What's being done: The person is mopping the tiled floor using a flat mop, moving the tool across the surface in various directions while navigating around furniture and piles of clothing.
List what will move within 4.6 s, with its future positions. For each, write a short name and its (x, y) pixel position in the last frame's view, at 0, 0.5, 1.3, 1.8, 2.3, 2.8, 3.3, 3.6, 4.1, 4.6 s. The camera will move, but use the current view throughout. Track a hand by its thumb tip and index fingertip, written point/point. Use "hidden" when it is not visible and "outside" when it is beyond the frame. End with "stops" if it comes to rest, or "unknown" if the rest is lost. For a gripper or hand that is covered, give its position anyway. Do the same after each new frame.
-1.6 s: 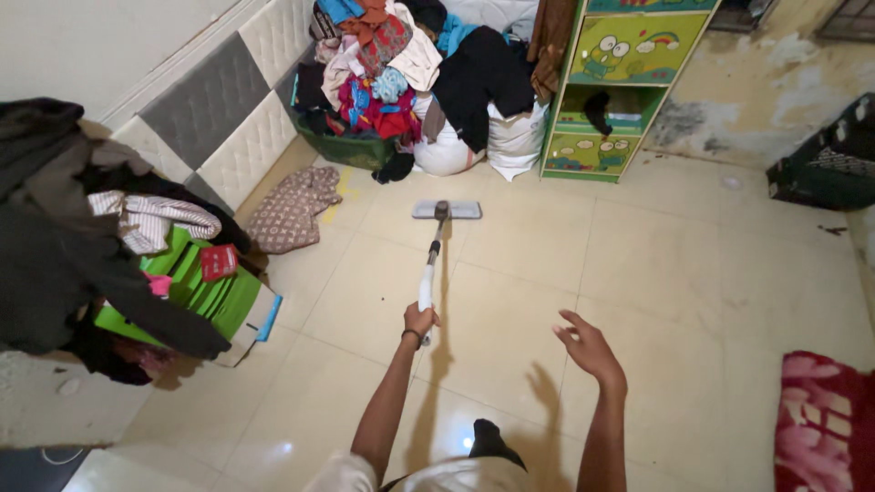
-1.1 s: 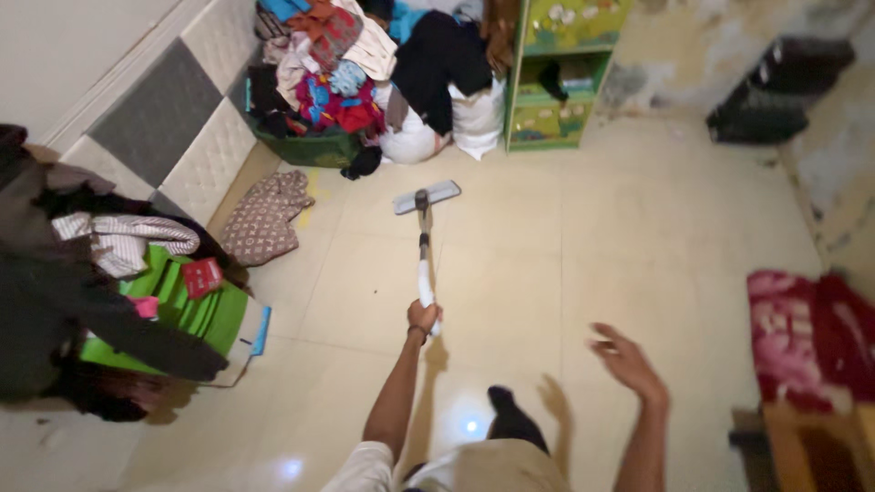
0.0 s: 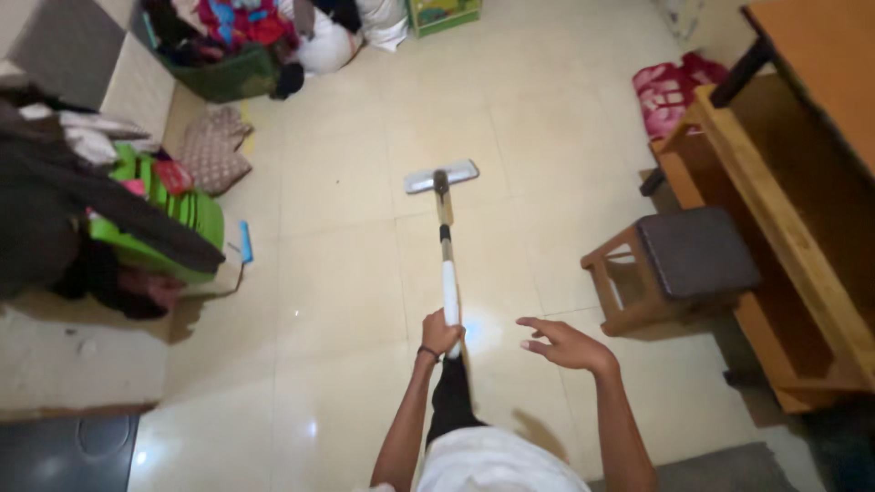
flat mop with white handle: (446, 238) (396, 223) (424, 101) (464, 18) (454, 28) (435, 97) (462, 180) (520, 261) (512, 243) (449, 122)
left hand: (462, 335)/(457, 331) (374, 309)/(373, 309) (445, 171)/(446, 170) (483, 60)/(490, 59) (398, 106)/(399, 106) (337, 231)/(338, 231) (374, 292)/(367, 281) (466, 340)/(464, 329) (425, 329)/(425, 320) (391, 208)/(393, 203)
right hand: (527, 353)/(524, 332) (462, 290)/(463, 279) (444, 142)/(446, 158) (483, 57)/(489, 52) (472, 72)/(472, 62) (435, 158)/(438, 152) (480, 256)/(487, 246) (563, 362)/(570, 356) (561, 338)/(567, 332) (476, 193)/(484, 190)

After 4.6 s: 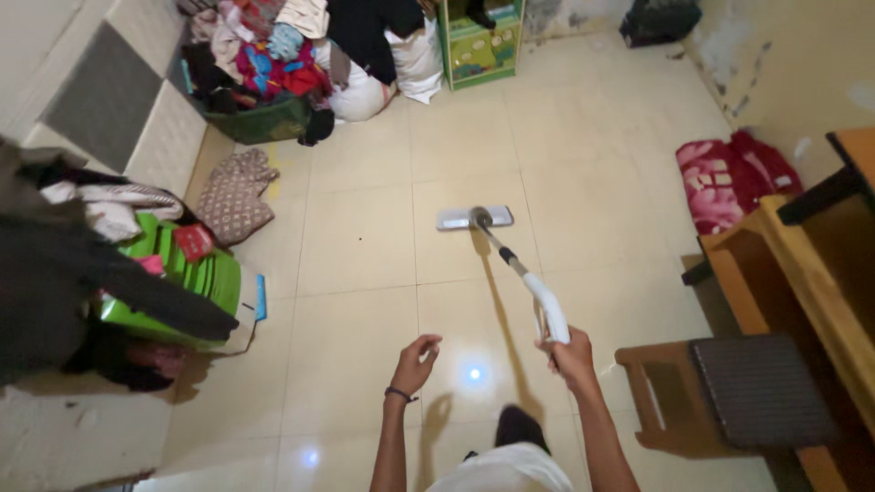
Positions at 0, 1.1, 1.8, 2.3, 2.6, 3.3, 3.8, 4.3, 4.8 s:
flat mop with white handle: (509, 257) (474, 132) (443, 234) (503, 316) (546, 383) (497, 396) (474, 270) (463, 196) (455, 125)
left hand: (437, 345)/(438, 338) (445, 203)/(450, 196) (349, 398)/(349, 388) (426, 405)/(427, 392) (510, 477)/(512, 465) outside/(459, 486) (401, 396)/(402, 386) (381, 319)/(379, 312) (475, 174)/(474, 179)
right hand: (538, 343)/(546, 340) (497, 191)/(499, 186) (450, 311)/(453, 291) (539, 410)/(551, 391) outside/(614, 478) outside/(529, 488) (513, 353)/(519, 335) (502, 266)/(505, 256) (478, 180)/(480, 171)

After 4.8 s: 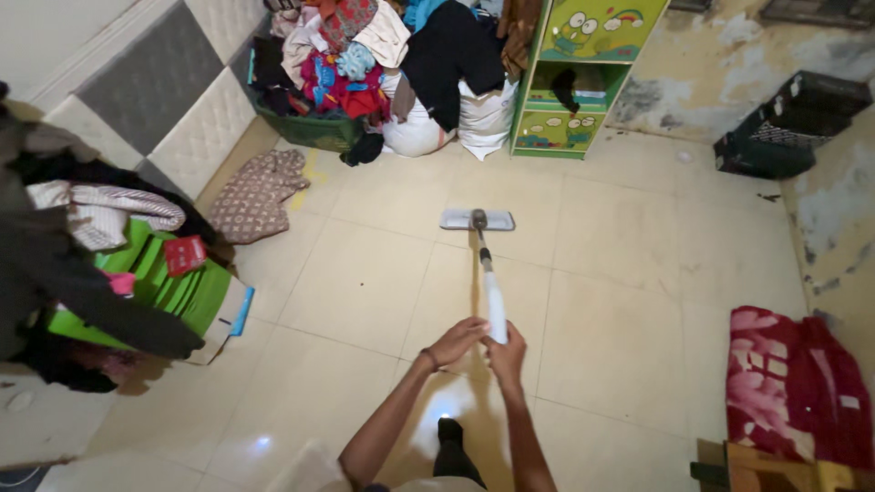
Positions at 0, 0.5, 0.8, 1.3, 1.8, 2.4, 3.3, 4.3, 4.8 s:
flat mop with white handle: (485, 258) (466, 261) (433, 298) (389, 390) outside outside (408, 364) (519, 229) (474, 247)
left hand: (485, 329)/(484, 325) (468, 330)/(461, 318) (405, 383)/(411, 361) outside/(335, 468) outside outside (330, 443)/(342, 430) (471, 295)/(482, 285) (404, 320)/(421, 297)
right hand: (486, 336)/(494, 323) (468, 363)/(486, 337) (510, 415)/(527, 402) outside outside outside outside (547, 326)/(550, 321) (497, 400)/(502, 391)

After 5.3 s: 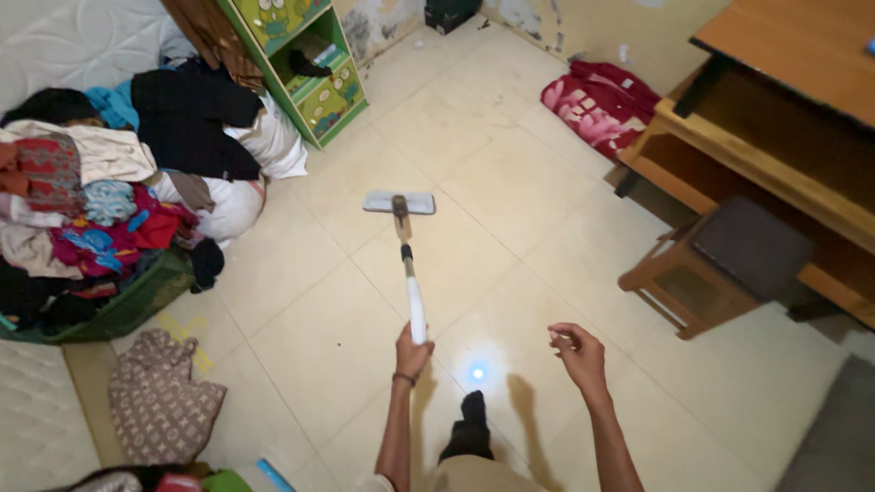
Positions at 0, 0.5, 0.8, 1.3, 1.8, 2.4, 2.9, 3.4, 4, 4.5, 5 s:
flat mop with white handle: (407, 256) (457, 359) (465, 379) (456, 277) (433, 236) (477, 328) (485, 394) (447, 321) (451, 206) (443, 131) (446, 146)
left hand: (431, 343)/(424, 324) (481, 488)/(471, 443) outside/(476, 486) (486, 370)/(481, 355) (467, 313)/(460, 305) (518, 449)/(507, 425) outside (491, 418)/(484, 398) (479, 287)/(475, 275) (459, 168)/(455, 155) (446, 198)/(443, 187)
right hand: (553, 334)/(551, 328) (611, 485)/(607, 475) outside (606, 413)/(606, 407) (561, 345)/(560, 336) (603, 460)/(603, 447) outside (532, 387)/(531, 376) (519, 257)/(515, 250) (463, 184)/(479, 151) (476, 195)/(477, 183)

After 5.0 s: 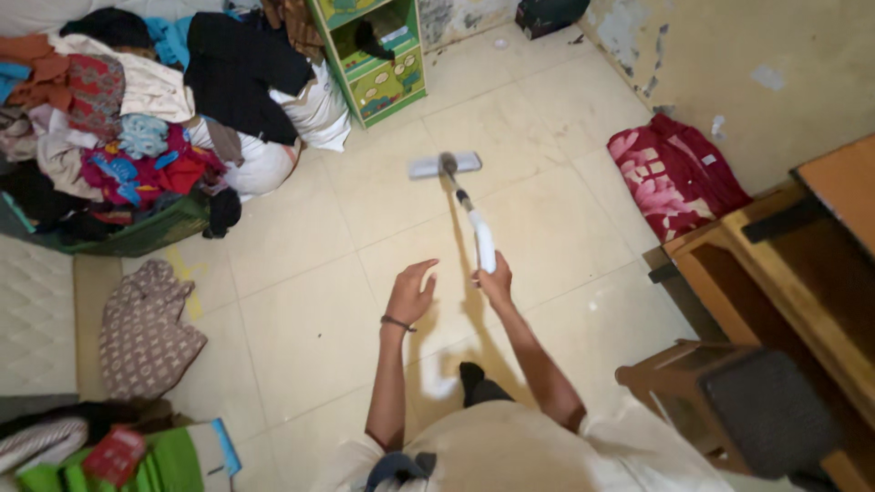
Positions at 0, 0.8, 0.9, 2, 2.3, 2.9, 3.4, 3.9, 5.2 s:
flat mop with white handle: (466, 204) (444, 335) (445, 334) outside outside outside (418, 455) (427, 354) outside
left hand: (435, 278)/(437, 264) (321, 466)/(319, 443) (317, 481)/(316, 458) outside outside outside outside outside outside
right hand: (480, 268)/(487, 253) (466, 419)/(465, 411) (461, 416)/(461, 411) outside outside outside outside (466, 410)/(468, 404) outside

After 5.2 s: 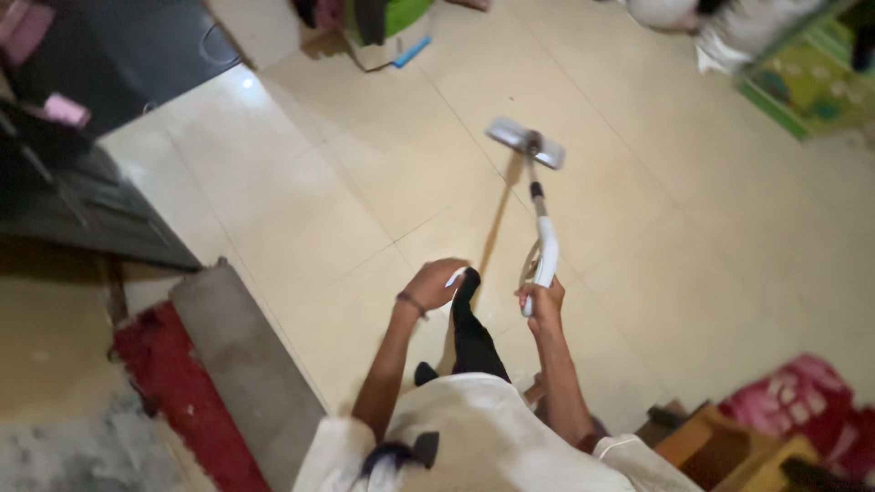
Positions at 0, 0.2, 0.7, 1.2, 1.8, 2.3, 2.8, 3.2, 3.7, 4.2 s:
flat mop with white handle: (537, 194) (542, 228) (580, 197) (547, 100) (582, 46) (523, 117) (469, 195) (447, 287) (437, 295) (467, 221)
left hand: (461, 277)/(469, 264) (431, 306)/(435, 293) (448, 267)/(452, 254) (513, 182)/(521, 179) (462, 172)/(469, 165) (466, 227)/(474, 215) (323, 253)/(327, 242) (354, 354)/(363, 343) (359, 363)/(369, 352) (349, 273)/(356, 264)
right hand: (524, 292)/(532, 274) (541, 337)/(547, 312) (568, 278)/(608, 256) (509, 178)/(537, 156) (574, 145)/(592, 123) (509, 199)/(519, 198) (457, 283)/(469, 277) (416, 393)/(428, 388) (381, 401)/(394, 396) (425, 312)/(437, 308)

